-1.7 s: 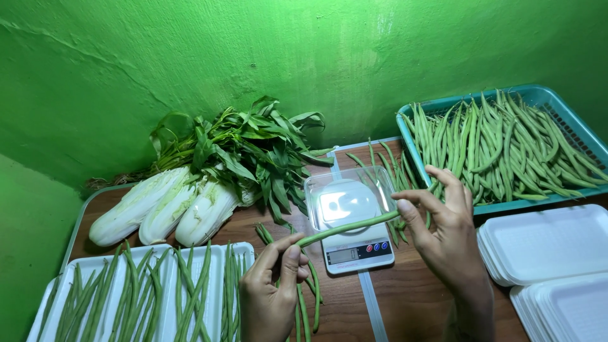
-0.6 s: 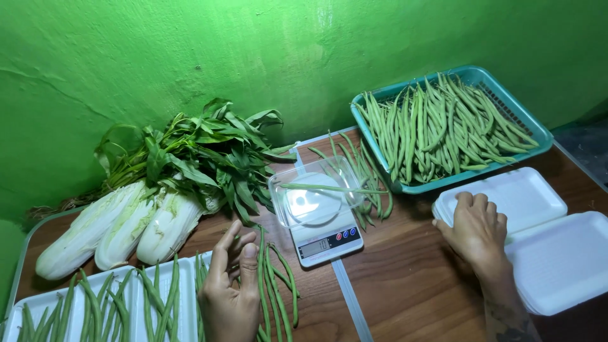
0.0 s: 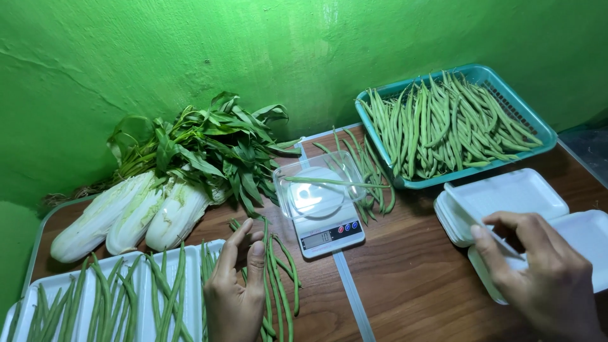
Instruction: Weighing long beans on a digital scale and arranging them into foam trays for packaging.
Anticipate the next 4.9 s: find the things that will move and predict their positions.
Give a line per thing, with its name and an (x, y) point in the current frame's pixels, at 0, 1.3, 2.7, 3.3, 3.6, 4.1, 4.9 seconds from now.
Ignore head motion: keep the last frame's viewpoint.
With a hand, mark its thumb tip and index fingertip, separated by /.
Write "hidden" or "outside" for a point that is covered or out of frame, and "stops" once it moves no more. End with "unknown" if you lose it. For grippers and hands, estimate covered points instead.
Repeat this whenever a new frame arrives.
white foam tray: (483, 223) (363, 276) stops
curved green bean: hidden hidden (360, 229) (317, 197) stops
left hand: (261, 247)/(251, 221) (282, 240)/(274, 221) (328, 266)/(338, 246) (251, 248)/(259, 227) (247, 250)/(253, 228) (240, 250)/(248, 230) (279, 239)/(257, 209)
right hand: (472, 236)/(481, 228) (300, 282)/(300, 259) (390, 178)/(384, 178) (347, 177)/(355, 165) (263, 273)/(261, 249) (257, 259)/(264, 248) (292, 260)/(295, 251)

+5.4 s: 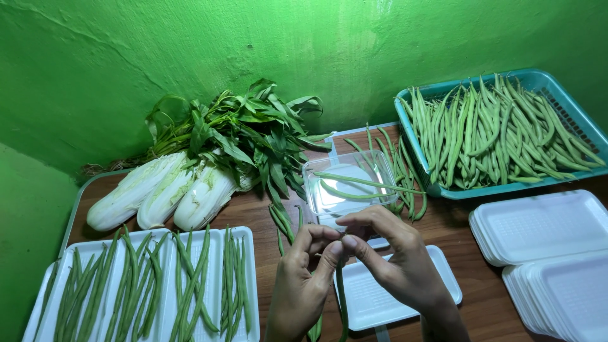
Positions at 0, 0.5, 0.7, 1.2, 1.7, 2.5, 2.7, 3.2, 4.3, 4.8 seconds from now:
long green bean: (340, 280) (394, 219) (365, 222) (350, 180) (358, 190) (358, 190) (358, 190) (358, 190) hidden hidden
long green bean: hidden hidden hidden hidden hidden (306, 256) (315, 278) (346, 249) (357, 181) (351, 182)
left hand: (340, 243)/(341, 239) (347, 256)/(351, 248) (327, 248)/(332, 246) (294, 234)/(293, 214) (289, 235)/(293, 222) (279, 230)/(264, 203) (300, 231)/(302, 218) (353, 244)/(360, 242) (270, 233)/(277, 220) (268, 236)/(285, 238)
right hand: (344, 239)/(340, 233) (445, 186)/(440, 182) (410, 207)/(393, 193) (361, 192)/(357, 177) (292, 244)/(303, 240) (304, 246)/(300, 229) (313, 267)/(309, 258) (358, 229)/(351, 223) (384, 187)/(383, 181) (321, 238)/(321, 232)

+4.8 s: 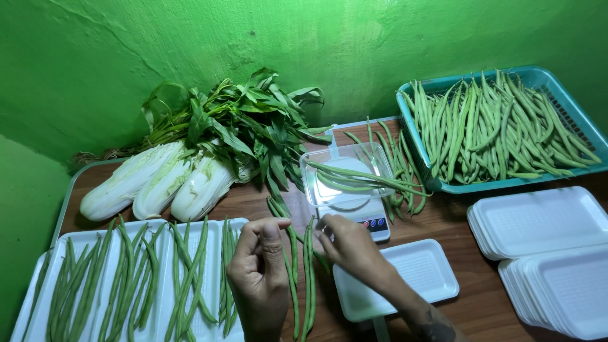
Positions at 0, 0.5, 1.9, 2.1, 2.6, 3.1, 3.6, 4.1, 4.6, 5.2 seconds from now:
long green bean: (312, 276) (298, 243) (374, 207) (396, 205) (342, 205) (348, 173) (358, 175) stops
long green bean: hidden hidden hidden hidden hidden (301, 239) (297, 245) (303, 209) (295, 236) (385, 225)
left hand: (272, 227)/(289, 229) (282, 227)/(294, 225) (358, 244)/(365, 238) (352, 244)/(359, 242) (310, 226)/(307, 205) (291, 222)/(287, 204) (292, 223)/(286, 204) (281, 220)/(287, 212) (291, 221)/(293, 203) (333, 249)/(336, 250)
right hand: (321, 231)/(321, 225) (300, 250)/(299, 240) (391, 191)/(380, 189) (430, 182)/(430, 174) (389, 203)/(382, 191) (358, 191)/(360, 181) (306, 246)/(304, 241) (323, 248)/(314, 242) (318, 290)/(323, 274) (441, 197)/(441, 191)

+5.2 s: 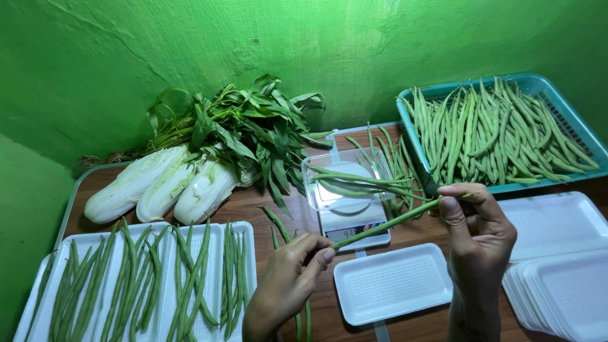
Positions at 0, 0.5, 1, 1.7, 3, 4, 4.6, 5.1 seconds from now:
white foam tray: (394, 283) (394, 283) (394, 283) (394, 283) (383, 278) (378, 280) (378, 280) (363, 270)
long green bean: (385, 226) (370, 189) (362, 188) (362, 188) hidden hidden hidden hidden
bunch of green beans: hidden hidden (362, 182) (362, 182) (367, 175) (376, 272) (376, 272) (363, 266)
left hand: (334, 250)/(337, 252) (308, 230)/(303, 207) (303, 229)/(297, 207) (304, 231)/(298, 209) (381, 307)/(390, 288) (332, 245)/(323, 231) (338, 239)/(325, 222) (395, 285)/(381, 249)
right hand: (440, 199)/(440, 193) (413, 199)/(406, 186) (406, 186)/(405, 166) (400, 191)/(395, 176) (360, 186)/(358, 181) (391, 242)/(390, 235) (388, 225)/(386, 224) (391, 240)/(390, 233)

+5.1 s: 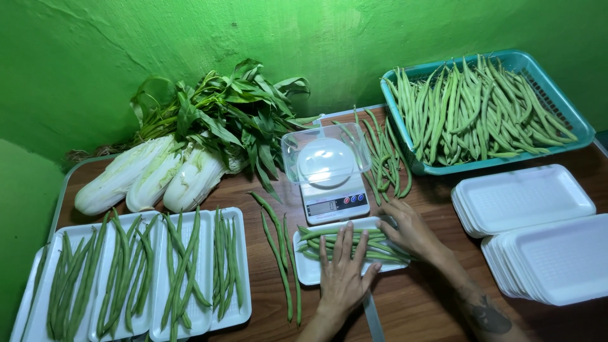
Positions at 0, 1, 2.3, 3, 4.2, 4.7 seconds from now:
left hand: (381, 264)/(368, 230) (368, 254)/(350, 237) (361, 245)/(351, 217) (361, 244)/(348, 219) (360, 245)/(351, 219) (346, 240)/(336, 221)
right hand: (378, 222)/(378, 215) (365, 230)/(363, 230) (375, 247)/(372, 242) (386, 249)/(383, 241) (376, 253)/(373, 246) (378, 260)/(375, 250)

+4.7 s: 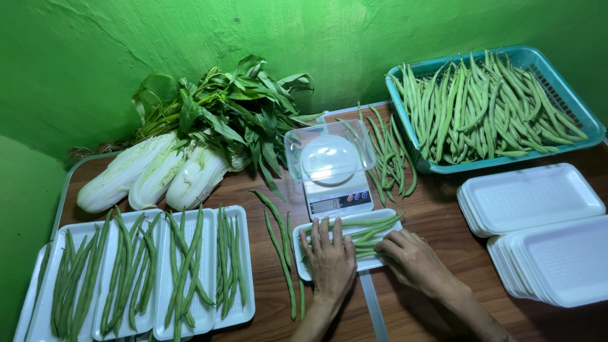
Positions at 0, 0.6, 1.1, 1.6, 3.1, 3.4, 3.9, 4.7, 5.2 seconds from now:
white foam tray: (350, 244) (349, 243) (357, 244) (358, 243) (117, 254) (81, 281) (86, 282) (80, 281) (80, 281)
bunch of green beans: (356, 238) (353, 238) (365, 242) (365, 241) (123, 230) (86, 256) stops
left hand: (349, 238)/(339, 219) (359, 241)/(346, 216) (341, 237)/(339, 216) (377, 261)/(357, 221) (155, 249)/(87, 229) (115, 264)/(50, 257) (119, 264)/(55, 257) (97, 249)/(95, 252) (94, 255)/(85, 255)
right hand: (381, 259)/(378, 248) (376, 250)/(377, 234) (410, 228)/(399, 207) (438, 215)/(427, 200) (446, 218)/(437, 209) (445, 217)/(435, 209) (443, 217)/(433, 210) stops

